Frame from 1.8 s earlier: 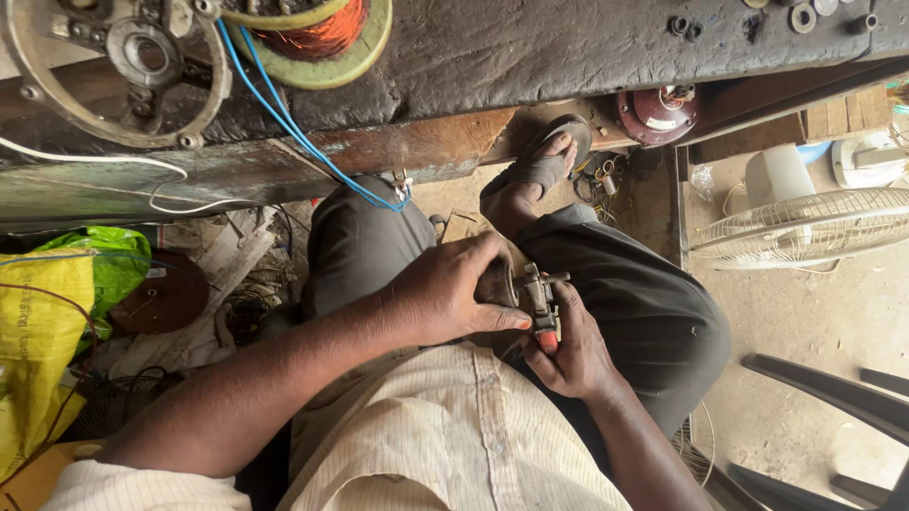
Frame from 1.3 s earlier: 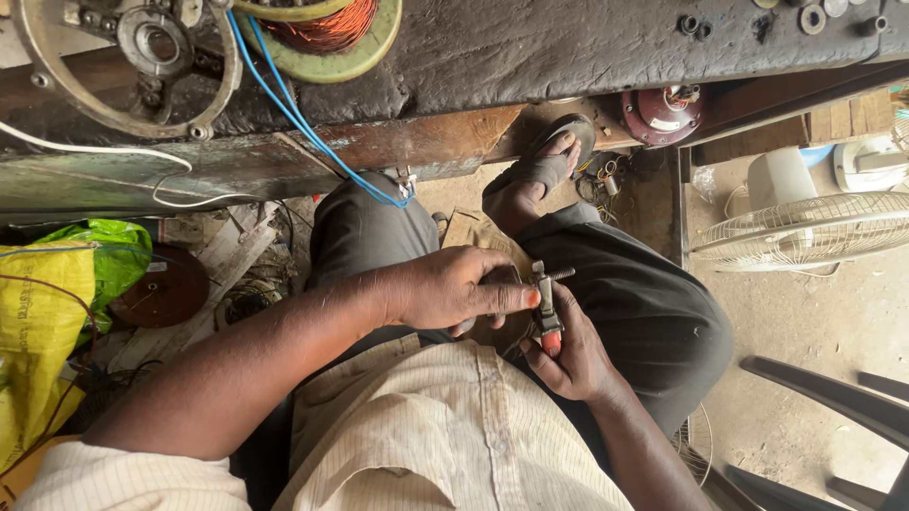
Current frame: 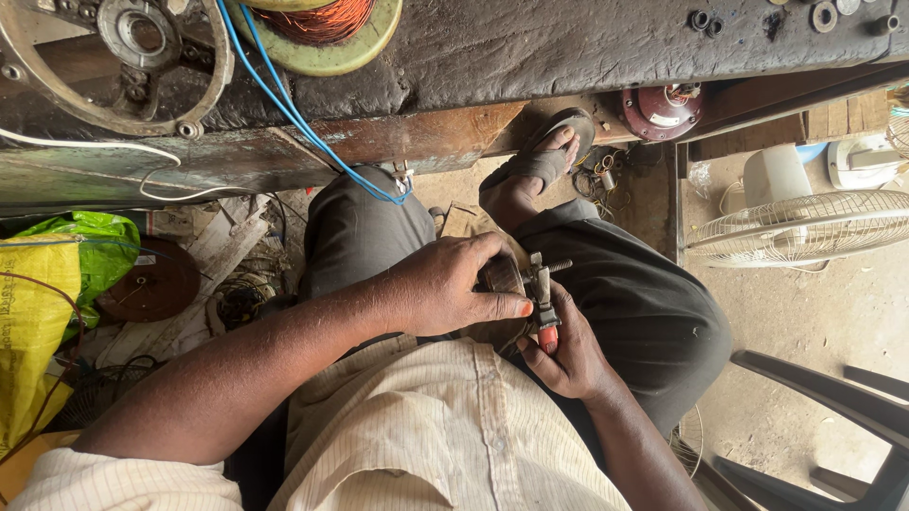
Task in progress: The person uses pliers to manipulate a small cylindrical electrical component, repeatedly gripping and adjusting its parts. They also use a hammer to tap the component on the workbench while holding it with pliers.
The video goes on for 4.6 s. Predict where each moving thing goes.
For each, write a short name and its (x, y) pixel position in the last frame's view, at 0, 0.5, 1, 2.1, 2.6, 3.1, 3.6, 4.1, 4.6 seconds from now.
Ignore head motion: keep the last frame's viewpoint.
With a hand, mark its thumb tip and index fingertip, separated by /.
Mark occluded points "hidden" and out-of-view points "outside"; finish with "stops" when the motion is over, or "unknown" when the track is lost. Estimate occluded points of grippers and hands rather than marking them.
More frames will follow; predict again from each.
cylindrical metal motor rotor with shaft: (501, 278) (500, 277) (496, 284) (513, 300) (515, 289) (513, 288) (504, 275) (518, 252) (520, 249)
red-handled pliers: (545, 318) (545, 318) (536, 324) (550, 336) (554, 333) (548, 329) (544, 322) (547, 296) (546, 290)
left hand: (525, 313)/(516, 267) (527, 301)/(502, 296) (508, 318)/(514, 283) (525, 304)/(527, 322) (528, 310)/(518, 292) (534, 319)/(520, 270) (533, 301)/(526, 301) (528, 283)/(511, 230) (522, 237)/(522, 207)
right hand: (526, 343)/(533, 277) (526, 344)/(534, 278) (526, 346)/(544, 280) (529, 357)/(535, 294) (534, 361)/(536, 292) (533, 358)/(532, 286) (527, 357)/(526, 285) (529, 340)/(542, 278) (528, 327)/(549, 266)

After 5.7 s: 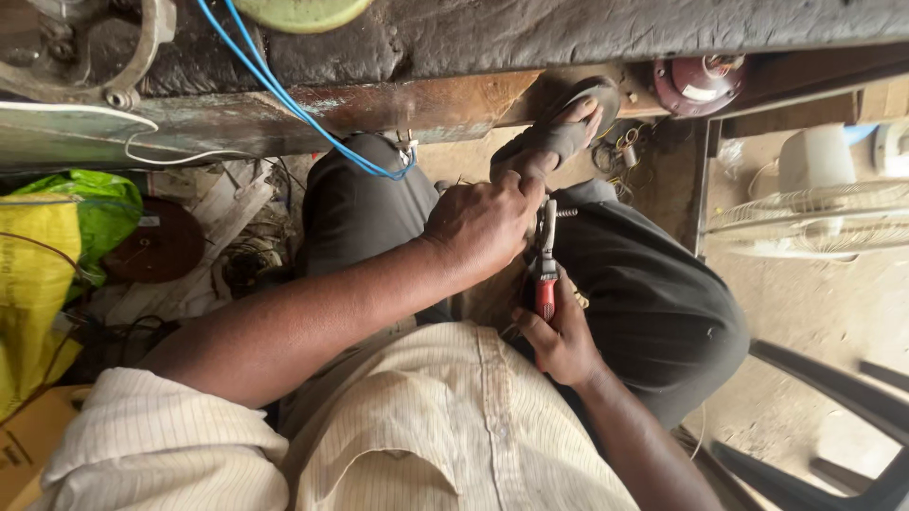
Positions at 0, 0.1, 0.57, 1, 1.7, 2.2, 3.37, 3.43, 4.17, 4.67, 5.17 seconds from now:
cylindrical metal motor rotor with shaft: (527, 224) (526, 227) (500, 310) (509, 247) (537, 137) (505, 65) (472, 87) (478, 89) (495, 121) (506, 120) (500, 132)
red-handled pliers: (545, 274) (544, 280) (547, 323) (541, 291) (574, 248) (665, 82) (633, 23) stops
left hand: (518, 224)/(524, 186) (520, 240)/(526, 192) (500, 360)/(514, 321) (520, 276)/(518, 218) (538, 183)/(531, 109) (509, 96)/(516, 13) (478, 127)/(503, 26) (482, 130)/(505, 27) (500, 98)/(507, 61) (499, 97)/(510, 73) (504, 105)/(509, 76)
right hand: (518, 317)/(527, 266) (518, 318)/(530, 263) (522, 341)/(560, 267) (523, 324)/(545, 246) (539, 291)/(539, 261) (677, 139)/(705, 46) outside outside unknown

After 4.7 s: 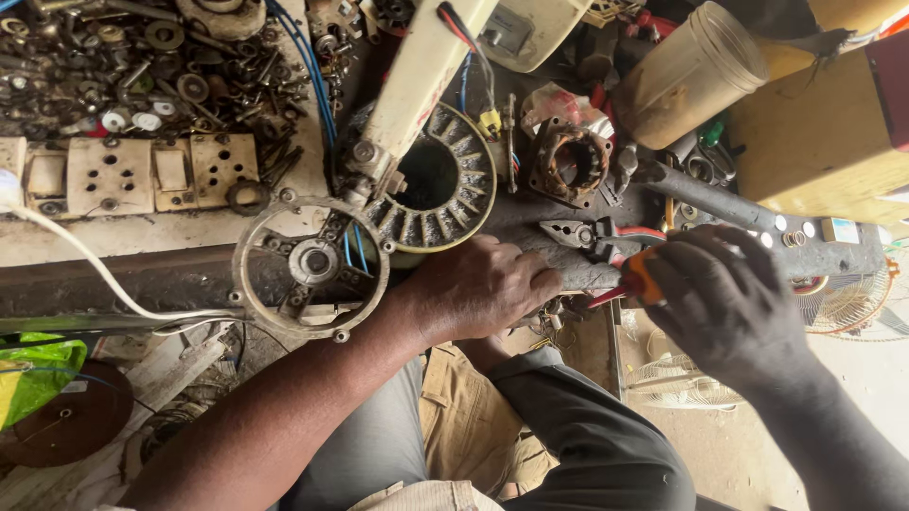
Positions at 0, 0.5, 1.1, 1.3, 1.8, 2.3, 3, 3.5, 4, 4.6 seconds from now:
red-handled pliers: (605, 237) (605, 237) (605, 237) (605, 237) (605, 237) (605, 237) (605, 237) (605, 237) (612, 245) (562, 411)
orange oil bottle with red nozzle: (648, 277) (603, 270) (595, 267) (593, 266) (714, 262) (887, 287) (879, 243) stops
left hand: (532, 289)/(541, 276) (536, 294)/(541, 278) (539, 289)/(546, 275) (538, 291)/(552, 273) (532, 289)/(541, 273) (522, 314)/(537, 268) (528, 282)/(538, 262) (536, 314)/(540, 263) (526, 318)/(538, 267) (581, 349)/(565, 288)
right hand: (640, 295)/(651, 253) (624, 303)/(615, 258) (615, 292)/(608, 258) (614, 292)/(607, 258) (700, 287)/(747, 260) (894, 293)/outside (853, 290)/outside (644, 303)/(664, 243) (637, 298)/(668, 228) (537, 436)/(544, 412)

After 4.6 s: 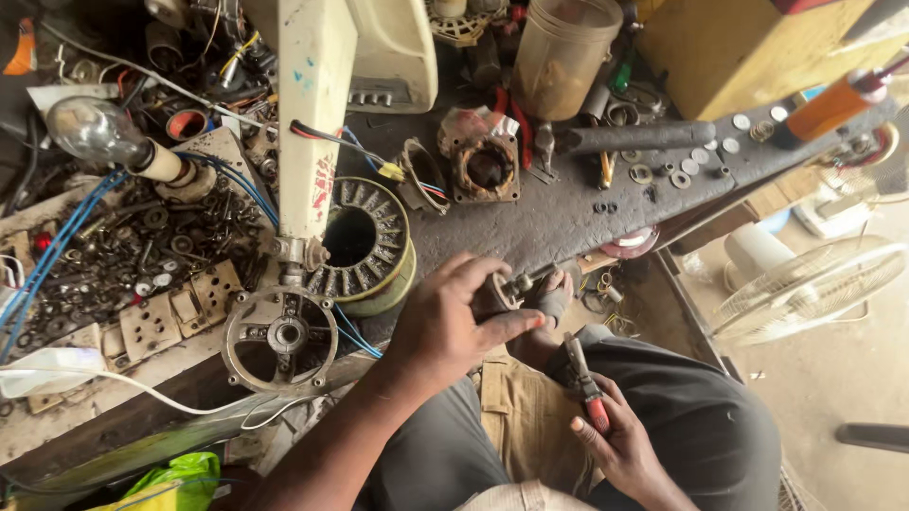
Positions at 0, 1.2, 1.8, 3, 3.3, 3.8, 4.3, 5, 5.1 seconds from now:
cylindrical metal motor rotor with shaft: (497, 294) (524, 398) (527, 400) (513, 403) (517, 403) (508, 407) (511, 384) (511, 400) (512, 393)
red-handled pliers: (588, 390) (588, 416) (586, 416) (572, 431) (570, 428) (562, 433) (550, 416) (556, 424) (556, 421)
left hand: (535, 330)/(508, 284) (549, 401)/(547, 410) (552, 405)/(549, 408) (545, 424)/(529, 381) (542, 423)/(513, 383) (535, 427)/(529, 392) (521, 401)/(502, 359) (526, 418)/(513, 381) (520, 412)/(509, 371)
right hand: (575, 422)/(575, 397) (580, 450)/(562, 414) (580, 451)/(561, 414) (580, 470)/(556, 395) (580, 472)/(554, 398) (573, 474)/(554, 398) (562, 462)/(537, 400) (568, 466)/(555, 395) (564, 462)/(552, 393)

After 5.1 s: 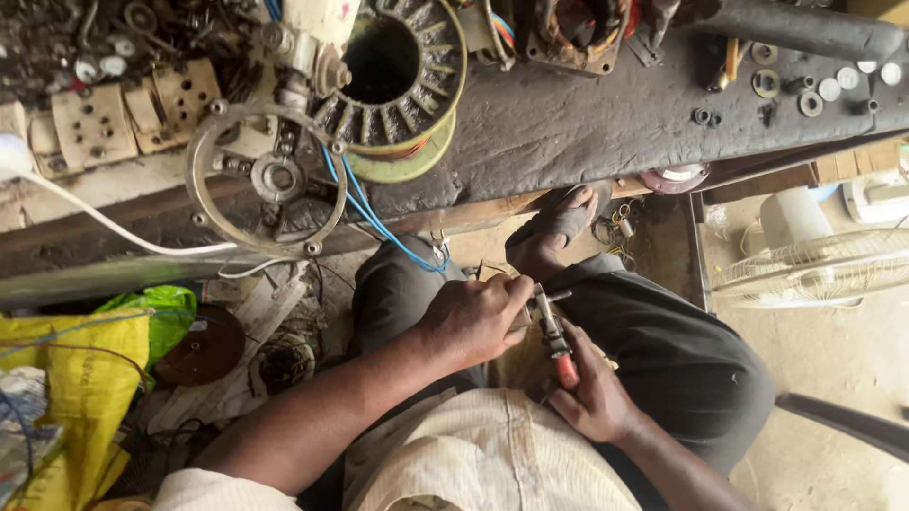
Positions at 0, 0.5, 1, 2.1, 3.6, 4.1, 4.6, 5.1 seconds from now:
cylindrical metal motor rotor with shaft: (518, 311) (525, 324) (531, 311) (536, 305) (571, 339) (561, 353) (596, 366) (569, 408)
red-handled pliers: (560, 351) (578, 354) (579, 347) hidden outside stops
left hand: (522, 332)/(521, 287) (538, 354)/(546, 299) (554, 338)/(544, 288) (553, 342)/(553, 263) (577, 386)/(606, 296) (558, 372)/(574, 355) (592, 357)/(597, 336) (551, 431)/(571, 383)
right hand: (553, 389)/(559, 320) (568, 384)/(577, 314) (566, 387)/(564, 333) (827, 94)/(831, 49) (597, 359)/(610, 346) (594, 367)/(588, 354) (610, 366)/(592, 384) (592, 414)/(583, 407)

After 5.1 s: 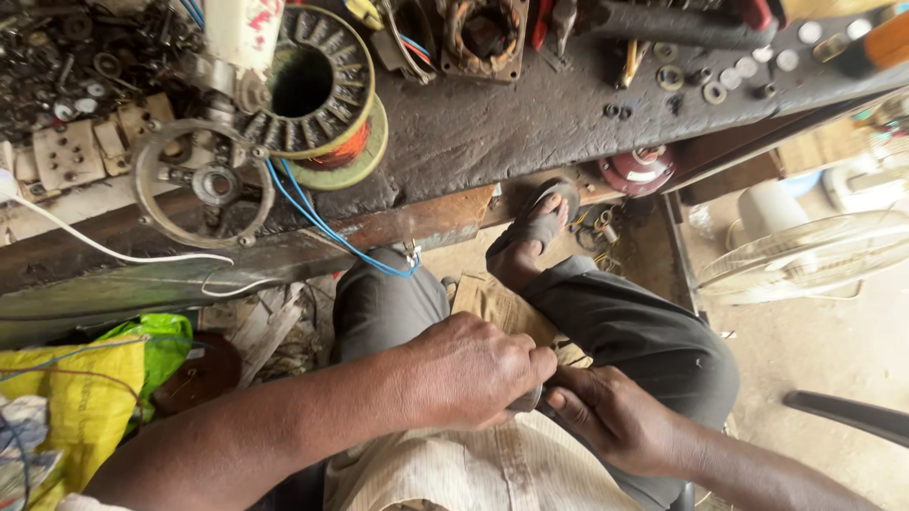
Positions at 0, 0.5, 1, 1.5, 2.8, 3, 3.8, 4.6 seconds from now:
cylindrical metal motor rotor with shaft: (527, 395) (495, 414) (497, 398) (464, 350) (502, 335) (508, 333) (545, 364) (534, 350)
red-handled pliers: (753, 13) (753, 13) (753, 13) (753, 13) (668, 276) (652, 300) (585, 398) (585, 396)
left hand: (509, 418)/(525, 368) (485, 471)/(484, 424) (480, 438)/(480, 371) (481, 388)/(466, 326) unknown
right hand: (550, 398)/(545, 394) (526, 441)/(536, 426) (527, 422)/(531, 389) (672, 121)/(730, 52) (633, 314)/(635, 272) unknown

